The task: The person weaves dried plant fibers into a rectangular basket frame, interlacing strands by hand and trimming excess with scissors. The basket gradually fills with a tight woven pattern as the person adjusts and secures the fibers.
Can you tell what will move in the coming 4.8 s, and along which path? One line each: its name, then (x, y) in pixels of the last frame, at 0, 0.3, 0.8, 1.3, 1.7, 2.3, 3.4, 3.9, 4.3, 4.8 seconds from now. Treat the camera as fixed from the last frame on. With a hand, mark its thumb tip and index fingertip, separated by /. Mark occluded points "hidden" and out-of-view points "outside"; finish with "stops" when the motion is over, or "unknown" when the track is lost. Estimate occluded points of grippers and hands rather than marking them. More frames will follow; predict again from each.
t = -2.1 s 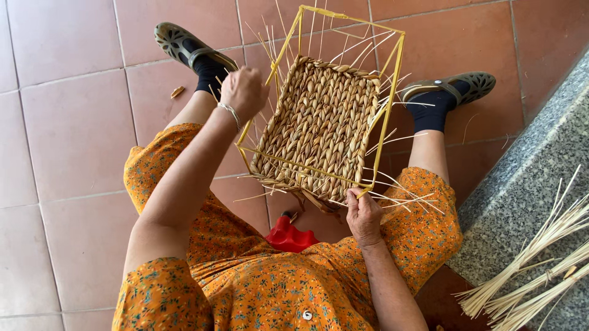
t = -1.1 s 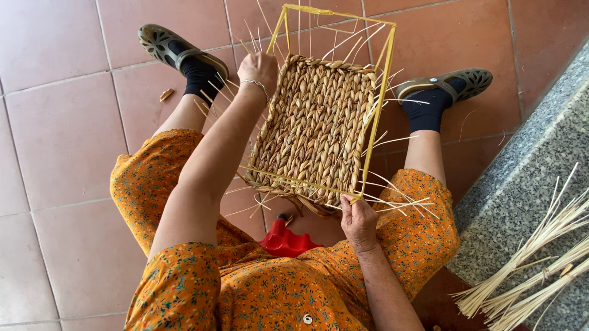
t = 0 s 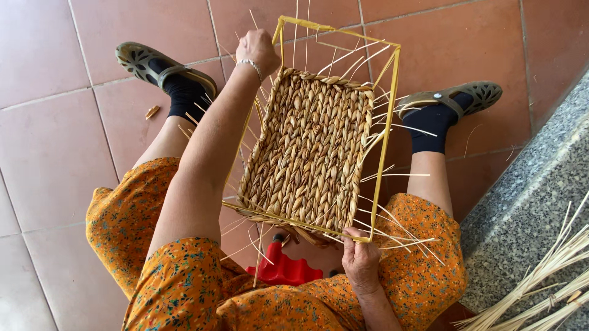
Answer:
woven basket with yellow wire frame: (307, 149) (308, 149) (309, 148) (310, 149) (309, 148) (328, 155) (346, 190) (350, 200) stops
left hand: (268, 53)/(266, 47) (277, 43)/(269, 45) (275, 50)/(271, 51) unknown
right hand: (344, 235)/(348, 228) (342, 238)/(346, 235) (341, 241)/(346, 238) (348, 235)/(351, 234) (367, 215)/(371, 214) (437, 157)/(438, 150) (394, 240)/(417, 220) (384, 268)/(390, 249) (362, 256)/(366, 256) (362, 226)/(373, 218)

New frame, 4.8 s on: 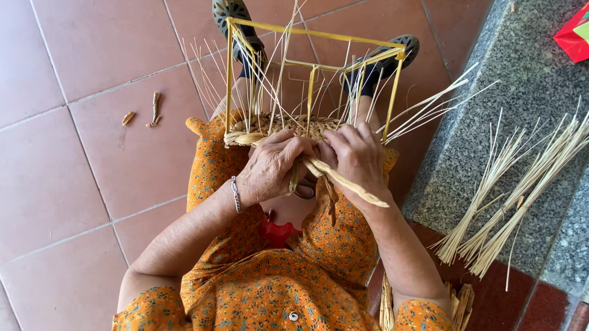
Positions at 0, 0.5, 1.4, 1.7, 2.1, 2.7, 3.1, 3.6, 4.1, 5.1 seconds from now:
left hand: (312, 163)/(309, 151) (311, 143)/(307, 133) (319, 150)/(320, 140) (318, 149)/(313, 140) (323, 137)/(309, 125) (322, 159)/(324, 139) (319, 149)/(324, 138) (315, 153)/(326, 133) (317, 155)/(329, 138) (314, 161)/(315, 152)
right hand: (323, 146)/(329, 138) (337, 140)/(339, 139) (345, 140)/(341, 138) (362, 130)/(352, 130) (342, 145)/(346, 124) (352, 127)/(334, 131) (374, 127)/(380, 103) (351, 138)/(344, 117) (338, 147)/(339, 140) (438, 172)/(426, 170)

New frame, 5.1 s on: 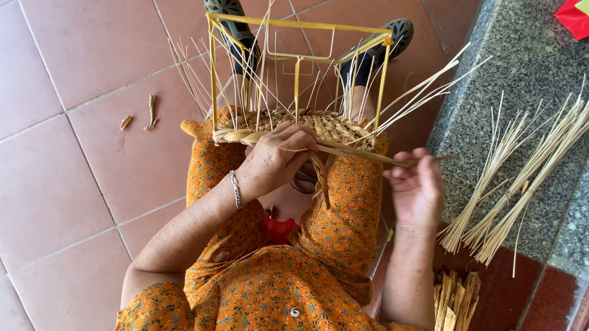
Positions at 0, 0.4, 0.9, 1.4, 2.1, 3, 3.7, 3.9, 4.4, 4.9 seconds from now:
woven basket with yellow wire frame: (296, 109) (297, 108) (295, 109) (295, 107) (297, 109) (298, 110) (296, 108) (296, 107) (295, 104) (333, 152)
left hand: (310, 154)/(310, 145) (309, 155)/(309, 147) (310, 149)/(303, 142) (318, 139)/(320, 127) (318, 140)/(320, 85) (320, 163)/(334, 143) (322, 159)/(322, 143) (326, 151)/(324, 142) (333, 134)/(325, 130) (306, 158)/(305, 151)
right hand: (438, 159)/(425, 158) (365, 157)/(377, 140) (318, 153)/(328, 155) (324, 168)/(321, 169) (314, 183)/(333, 168) (355, 137)/(358, 135) (345, 146)/(362, 141) (344, 133)/(361, 137) (347, 161)/(360, 168) (409, 266)/(410, 266)

